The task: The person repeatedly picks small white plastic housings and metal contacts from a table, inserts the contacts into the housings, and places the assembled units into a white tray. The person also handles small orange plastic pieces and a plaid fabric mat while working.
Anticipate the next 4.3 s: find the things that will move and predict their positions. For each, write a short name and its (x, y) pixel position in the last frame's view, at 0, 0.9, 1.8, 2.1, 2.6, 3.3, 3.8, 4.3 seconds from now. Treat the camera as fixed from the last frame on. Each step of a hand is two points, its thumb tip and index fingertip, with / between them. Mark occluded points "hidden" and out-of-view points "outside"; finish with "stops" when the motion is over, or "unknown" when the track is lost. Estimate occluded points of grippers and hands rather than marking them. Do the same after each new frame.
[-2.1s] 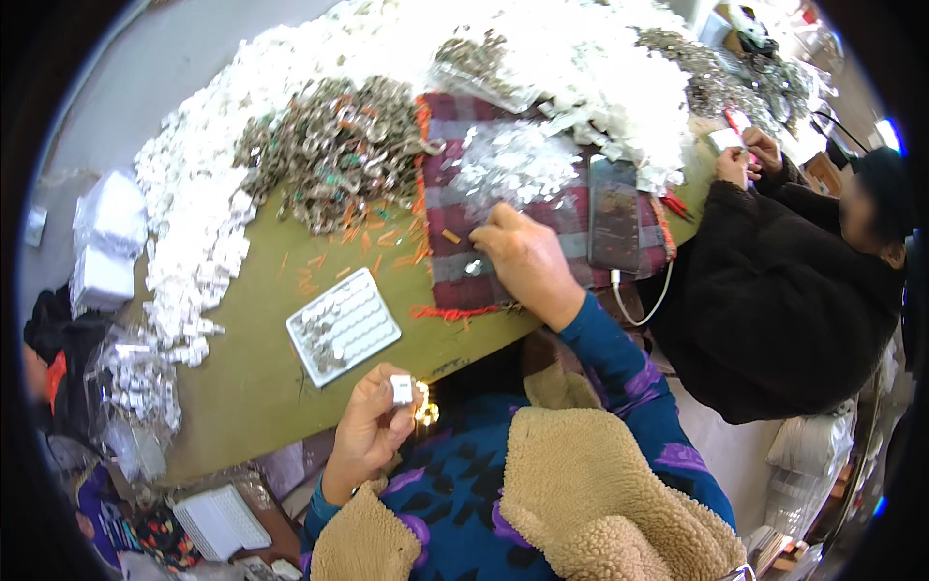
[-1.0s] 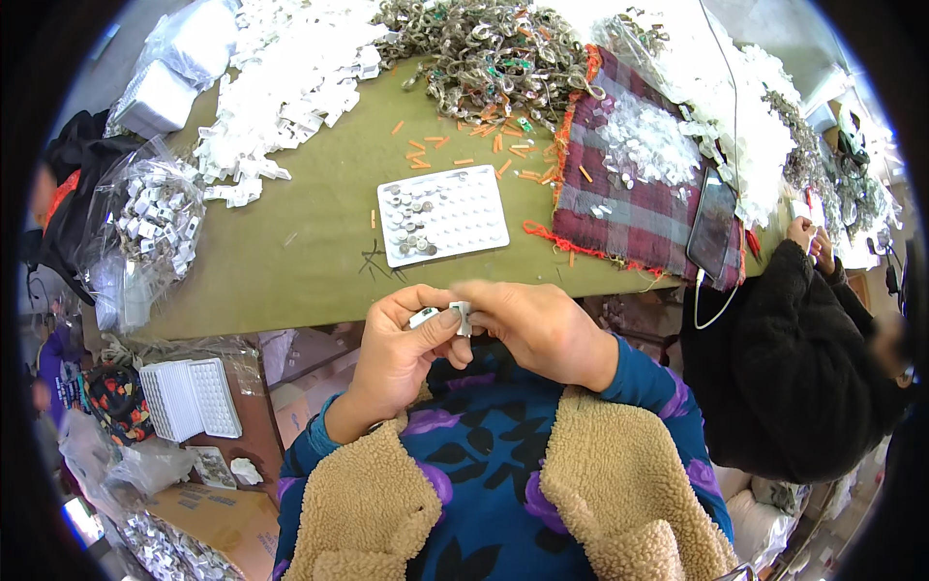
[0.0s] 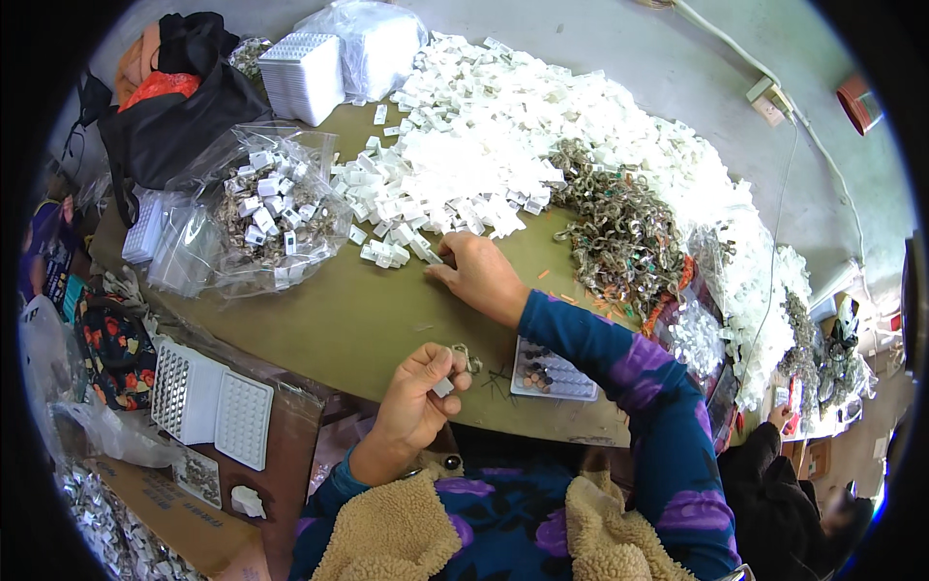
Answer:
white plastic battery housing: (443, 388) (511, 441) (516, 405) (539, 411) (529, 396) (538, 405) (529, 413) hidden
white plastic battery housing: hidden (535, 457) (537, 394) (564, 398) (548, 384) (557, 394) (548, 400) (545, 390)
coiled LED wire string: hidden hidden (581, 377) (584, 393) (601, 409) (595, 407) (565, 417) (566, 405)
left hand: (441, 351)/(448, 361) (523, 458)/(537, 447) (543, 407)/(548, 389) (568, 417)/(569, 396) (556, 399)/(556, 389) (562, 409)/(560, 393) (548, 414)/(552, 406) (545, 407)/(546, 393)
right hand: (437, 266)/(450, 260) (563, 437)/(554, 423) (595, 387)/(590, 380) (588, 408)/(587, 395) (608, 394)/(602, 387) (605, 406)/(594, 403) (570, 427)/(574, 419) (560, 432)/(569, 407)

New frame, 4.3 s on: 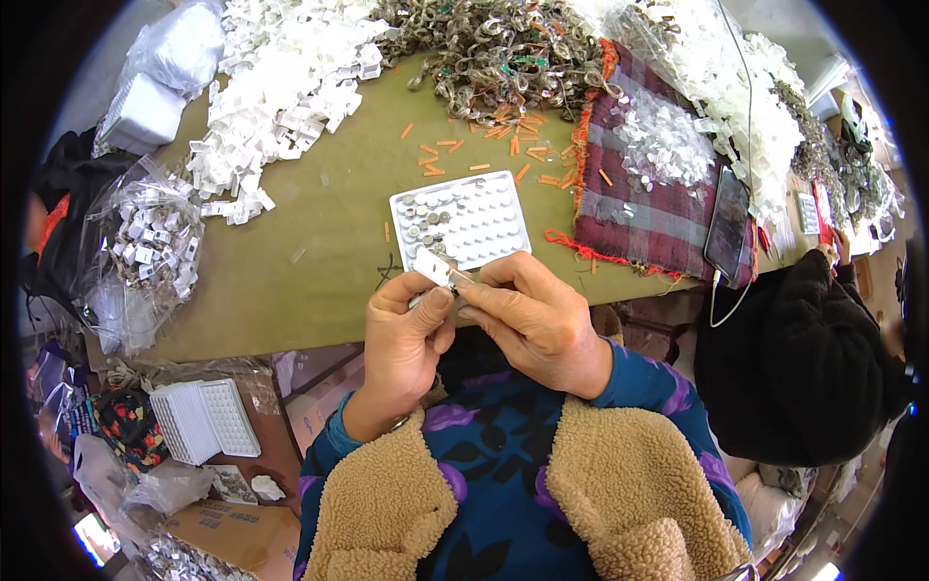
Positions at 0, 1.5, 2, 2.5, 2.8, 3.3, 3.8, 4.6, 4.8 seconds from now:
white plastic battery housing: hidden hidden hidden hidden (419, 332) (426, 340) (370, 314) (379, 307) (398, 318)
white plastic battery housing: (438, 270) (445, 329) (447, 323) (456, 297) (456, 304) (461, 306) (396, 293) (401, 280) (424, 287)
coiled LED wire string: (462, 282) (526, 319) (526, 322) (501, 306) (485, 311) (458, 318) (432, 325) (442, 298) (452, 301)
left hand: (442, 293)/(446, 272) (470, 334)/(447, 312) (471, 330)/(449, 311) (440, 307)/(460, 299) (448, 318)/(454, 308) (460, 331)/(461, 316) (378, 308)/(392, 296) (390, 298)/(403, 283) (417, 310)/(426, 291)
right hand: (474, 319)/(459, 285) (493, 322)/(496, 309) (485, 317)/(495, 307) (494, 319)/(495, 304) (484, 335)/(488, 315) (465, 329)/(474, 315) (461, 227)/(457, 216) (453, 260)/(442, 247) (451, 313)/(437, 297)

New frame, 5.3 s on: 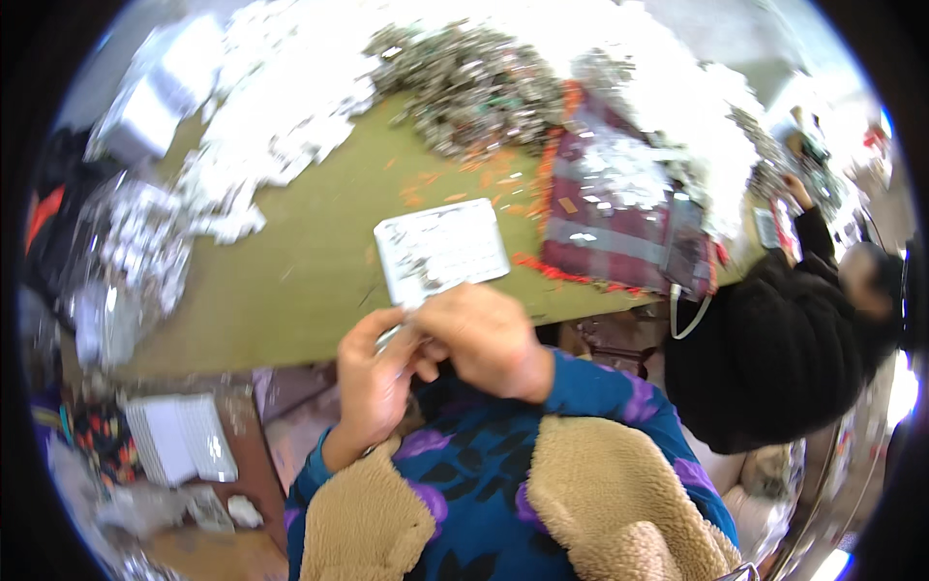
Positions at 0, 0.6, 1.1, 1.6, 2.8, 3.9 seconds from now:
white plastic battery housing: (421, 308) (439, 313) (443, 315) (432, 319) (405, 299) (433, 329)
coiled LED wire string: (453, 326) (478, 335) (480, 341) (475, 338) hidden (458, 353)
left hand: (409, 328)/(414, 315) (442, 320)/(445, 317) (443, 323)/(446, 320) (433, 330)/(441, 318) (401, 312)/(403, 310) (411, 325)/(437, 312)
right hand: (437, 347)/(420, 318) (608, 227)/(612, 223) (598, 226)/(609, 223) (611, 229)/(608, 224) (451, 343)/(427, 307) (445, 347)/(437, 322)

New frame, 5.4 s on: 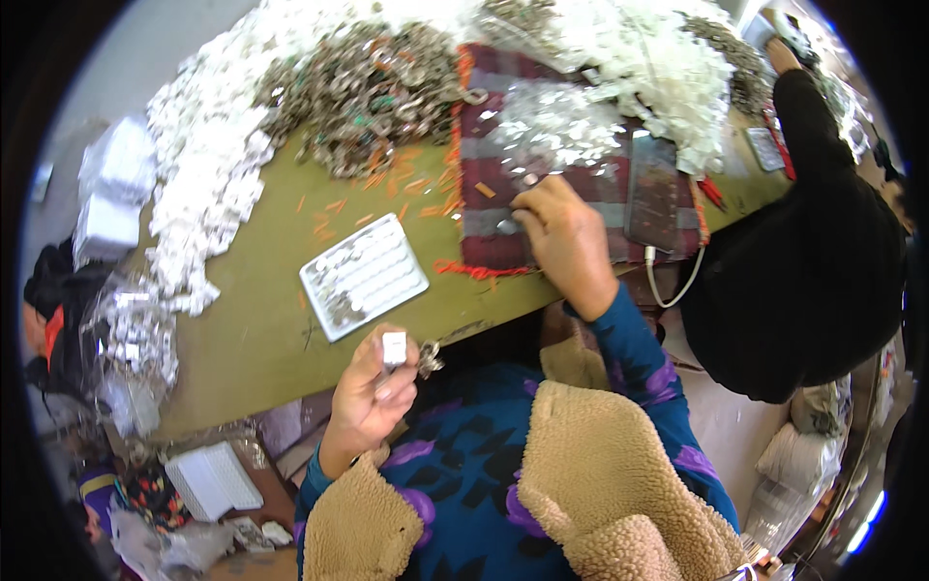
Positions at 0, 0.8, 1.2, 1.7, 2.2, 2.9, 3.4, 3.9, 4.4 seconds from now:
white plastic battery housing: (393, 349) (367, 380) (372, 374) (379, 367) (299, 380) (318, 372) (326, 382) (334, 391) (343, 401)
white plastic battery housing: hidden hidden hidden hidden hidden (284, 343) (366, 395) (352, 369) (351, 361)
coiled LED wire string: (428, 359) (394, 387) (408, 379) (358, 366) (315, 352) (346, 358) (392, 400) (380, 382) hidden
left hand: (365, 340)/(393, 335) (347, 371)/(359, 361) (377, 356)/(384, 352) (369, 354)/(372, 350) (283, 349)/(296, 347) (298, 342)/(326, 347) (345, 405)/(378, 395) (340, 383)/(362, 365) (338, 371)/(359, 354)
right hand: (525, 213)/(524, 209) (392, 371)/(350, 362) (417, 379)/(354, 353) (393, 353)/(387, 350) (288, 209)/(278, 199) (322, 323)/(293, 315) (396, 248)/(375, 236) (406, 152)/(400, 139) (424, 85)/(410, 76)

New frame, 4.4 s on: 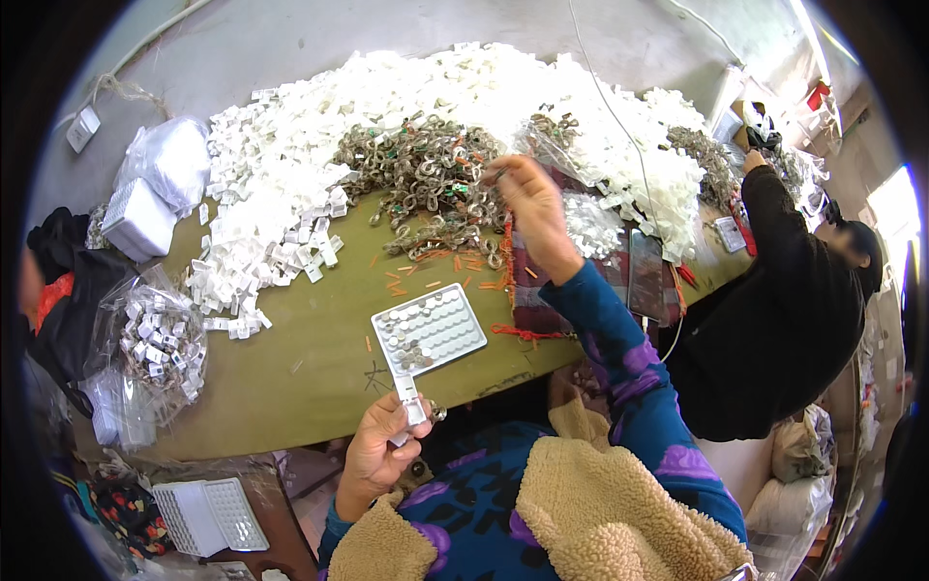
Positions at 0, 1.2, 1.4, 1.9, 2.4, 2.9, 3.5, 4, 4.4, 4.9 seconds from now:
white plastic battery housing: (399, 437) (374, 432) (374, 429) (367, 428) (364, 426) (364, 417) (378, 420) (362, 429) (376, 434) (394, 440)
white plastic battery housing: (411, 401) (373, 395) (373, 392) (364, 390) (358, 388) (372, 394) (389, 399) (369, 409) (384, 419) (386, 398)
coiled LED wire string: hidden (348, 180) (348, 184) (355, 185) (364, 225) (389, 398) (403, 406) (397, 408) (415, 410) (417, 412)
left hand: (400, 409)/(417, 396) (367, 407)/(381, 391) (366, 401)/(380, 386) (359, 401)/(373, 387) (355, 403)/(365, 384) (381, 410)/(375, 396) (385, 414)/(394, 394) (393, 413)/(380, 400) (404, 419)/(386, 410) (377, 407)/(394, 393)
right hand: (496, 185)/(485, 174) (360, 172)/(360, 174) (356, 175)/(359, 176) (367, 166)/(367, 165) (369, 222)/(369, 220) (395, 398)/(395, 394) (411, 412)/(408, 400) (413, 412)/(399, 400) (423, 414)/(419, 405) (422, 419)/(429, 422)

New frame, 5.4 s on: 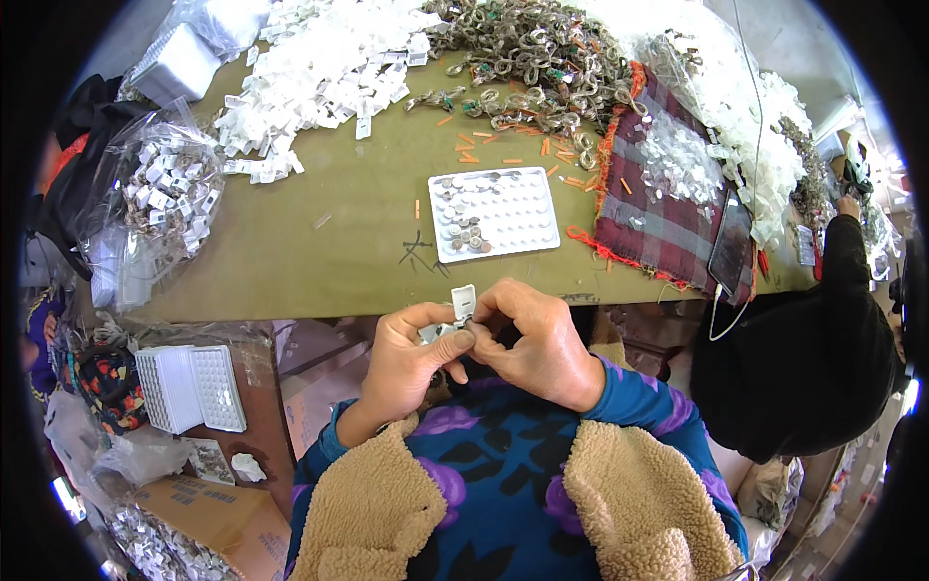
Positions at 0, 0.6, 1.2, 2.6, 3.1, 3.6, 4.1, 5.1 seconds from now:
white plastic battery housing: (433, 334) (397, 305) (406, 296) hidden hidden hidden hidden hidden
white plastic battery housing: (463, 308) (425, 282) (434, 273) (498, 286) (498, 297) (502, 286) (449, 287) (454, 238)
coiled LED wire string: (459, 309) (461, 311) (471, 303) (535, 319) (530, 327) (534, 317) (487, 316) (493, 291)
left hand: (464, 328)/(470, 319) (415, 300)/(427, 287) (420, 290)/(430, 278) (497, 297)/(503, 289) (492, 304)/(505, 299) (490, 297)/(502, 285) (438, 290)/(451, 291) (429, 252)/(456, 242)
right hand: (472, 329)/(481, 314) (500, 257)/(496, 243) (503, 249)/(490, 232) (616, 256)/(624, 240) (657, 201)/(658, 197) (584, 257)/(589, 246) (470, 306)/(461, 287) (501, 278)/(470, 254)

